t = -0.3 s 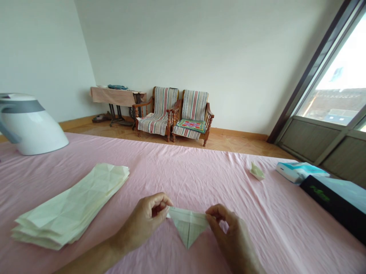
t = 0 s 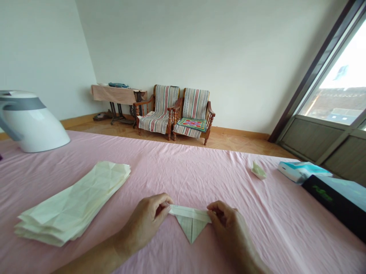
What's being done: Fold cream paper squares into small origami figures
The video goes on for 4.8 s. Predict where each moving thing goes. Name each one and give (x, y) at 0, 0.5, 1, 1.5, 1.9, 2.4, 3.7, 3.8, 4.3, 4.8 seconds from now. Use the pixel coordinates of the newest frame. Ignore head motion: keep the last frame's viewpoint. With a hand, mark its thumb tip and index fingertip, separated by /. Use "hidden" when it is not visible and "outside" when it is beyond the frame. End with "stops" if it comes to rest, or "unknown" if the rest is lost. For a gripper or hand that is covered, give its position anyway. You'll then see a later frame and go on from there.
cream paper folded into a triangle: (191, 221) (190, 217) (194, 211) (187, 212) (187, 212) (190, 218) stops
left hand: (170, 206)/(174, 211) (170, 206)/(176, 210) (171, 214)/(181, 215) (178, 228)/(183, 208) (177, 221)/(178, 230) (183, 245)/(191, 227) (183, 250)/(204, 225) (183, 250)/(204, 225) (184, 248)/(203, 226) (182, 245)/(196, 229)
right hand: (210, 212)/(207, 214) (216, 213)/(210, 214) (220, 221)/(213, 222) (213, 231)/(203, 215) (204, 224)/(200, 226) (207, 226)/(208, 235) (211, 224)/(209, 217) (212, 225)/(209, 217) (214, 225)/(210, 219) (212, 227)/(205, 215)

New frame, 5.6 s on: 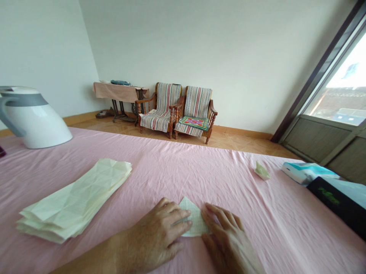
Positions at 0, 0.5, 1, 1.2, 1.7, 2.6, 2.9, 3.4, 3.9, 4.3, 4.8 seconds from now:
left hand: (184, 244)/(195, 230) (183, 247)/(193, 231) (167, 234)/(165, 221) (169, 230)/(168, 217) (163, 224)/(165, 216) (164, 228)/(169, 232) (166, 229)/(168, 240) (170, 257)/(169, 242) (173, 253)/(170, 243) (168, 240)/(169, 248) (172, 237)/(169, 243)
right hand: (209, 231)/(201, 212) (209, 238)/(203, 223) (212, 238)/(203, 223) (213, 240)/(202, 223) (213, 240)/(203, 223) (212, 237)/(203, 224) (212, 237)/(202, 223) (205, 246)/(201, 220) (205, 235)/(201, 231) (205, 236)/(206, 220) (204, 237)/(200, 220)

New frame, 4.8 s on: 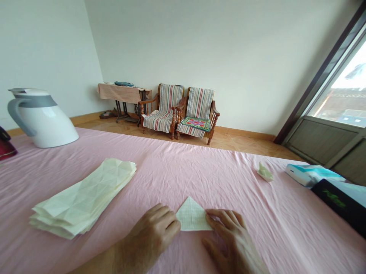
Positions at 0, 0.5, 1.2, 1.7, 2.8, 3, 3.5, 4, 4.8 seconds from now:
left hand: (177, 235)/(175, 241) (172, 217)/(178, 224) (170, 215)/(177, 209) (166, 217)/(176, 207) (176, 229)/(195, 222) (175, 231)/(192, 225) (172, 228)/(181, 237) (174, 227)/(169, 241) (172, 230)/(172, 232)
right hand: (208, 236)/(204, 219) (210, 224)/(207, 226) (210, 216)/(213, 225) (211, 216)/(213, 223) (202, 233)/(192, 220) (197, 240)/(188, 222) (204, 235)/(198, 222) (211, 232)/(209, 216) (205, 235)/(200, 221)

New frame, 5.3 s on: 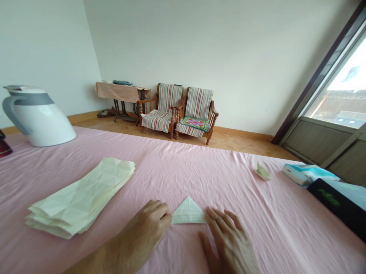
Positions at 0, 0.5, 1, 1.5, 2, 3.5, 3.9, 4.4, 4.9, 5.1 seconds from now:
cream paper folded into a triangle: (189, 212) (188, 209) (188, 215) (195, 219) (198, 217) (202, 215) (203, 218) stops
left hand: (162, 227)/(169, 233) (168, 222)/(169, 230) (167, 208)/(172, 217) (179, 214)/(190, 209) (190, 241)/(204, 217) (204, 237)/(210, 222) (203, 240)/(210, 222) (202, 240)/(204, 226) (202, 241)/(205, 225) (201, 238)/(204, 225)
right hand: (208, 231)/(204, 213) (204, 228)/(199, 212) (211, 220)/(201, 213) (210, 212)/(207, 210) (221, 222)/(210, 206) (217, 213)/(215, 212) (219, 217)/(212, 224) (222, 232)/(211, 222) (224, 234)/(209, 220) (217, 232)/(208, 217)

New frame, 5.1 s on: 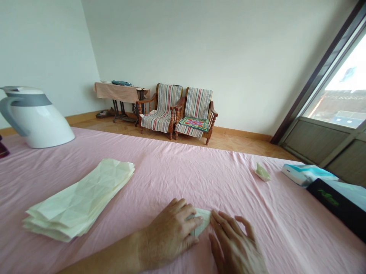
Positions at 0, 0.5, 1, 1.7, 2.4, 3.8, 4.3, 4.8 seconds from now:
cream paper folded into a triangle: (201, 219) (195, 218) (195, 217) (195, 217) (195, 217) (195, 217) (197, 217) (192, 210)
left hand: (201, 239)/(205, 227) (167, 211)/(186, 214) (177, 205)/(178, 212) (174, 204)/(176, 208) (172, 219)/(182, 221) (178, 210)/(182, 204) (177, 204)/(176, 208) (174, 207)/(181, 213)
right hand: (217, 233)/(209, 218) (213, 237)/(207, 217) (214, 235)/(209, 214) (212, 235)/(208, 216) (214, 235)/(207, 217) (216, 221)/(210, 206) (217, 220)/(213, 201) (221, 223)/(212, 218)

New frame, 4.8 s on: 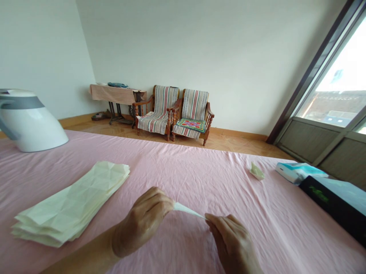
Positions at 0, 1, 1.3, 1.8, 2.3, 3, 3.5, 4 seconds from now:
cream paper folded into a triangle: (186, 210) (188, 201) (188, 201) (187, 205) (188, 205) (193, 213) stops
left hand: (168, 208)/(174, 214) (184, 186)/(189, 188) (187, 197)/(187, 190) (191, 207)/(189, 200) (190, 208)/(189, 199) (185, 208)/(191, 194) (176, 213)/(188, 213) (189, 217)/(197, 216)
right hand: (214, 223)/(205, 218) (189, 212)/(186, 206) (188, 217)/(185, 209) (191, 218)/(185, 211) (190, 219)/(188, 210) (200, 209)/(203, 217) (209, 218)/(201, 211) (204, 218)/(194, 213)

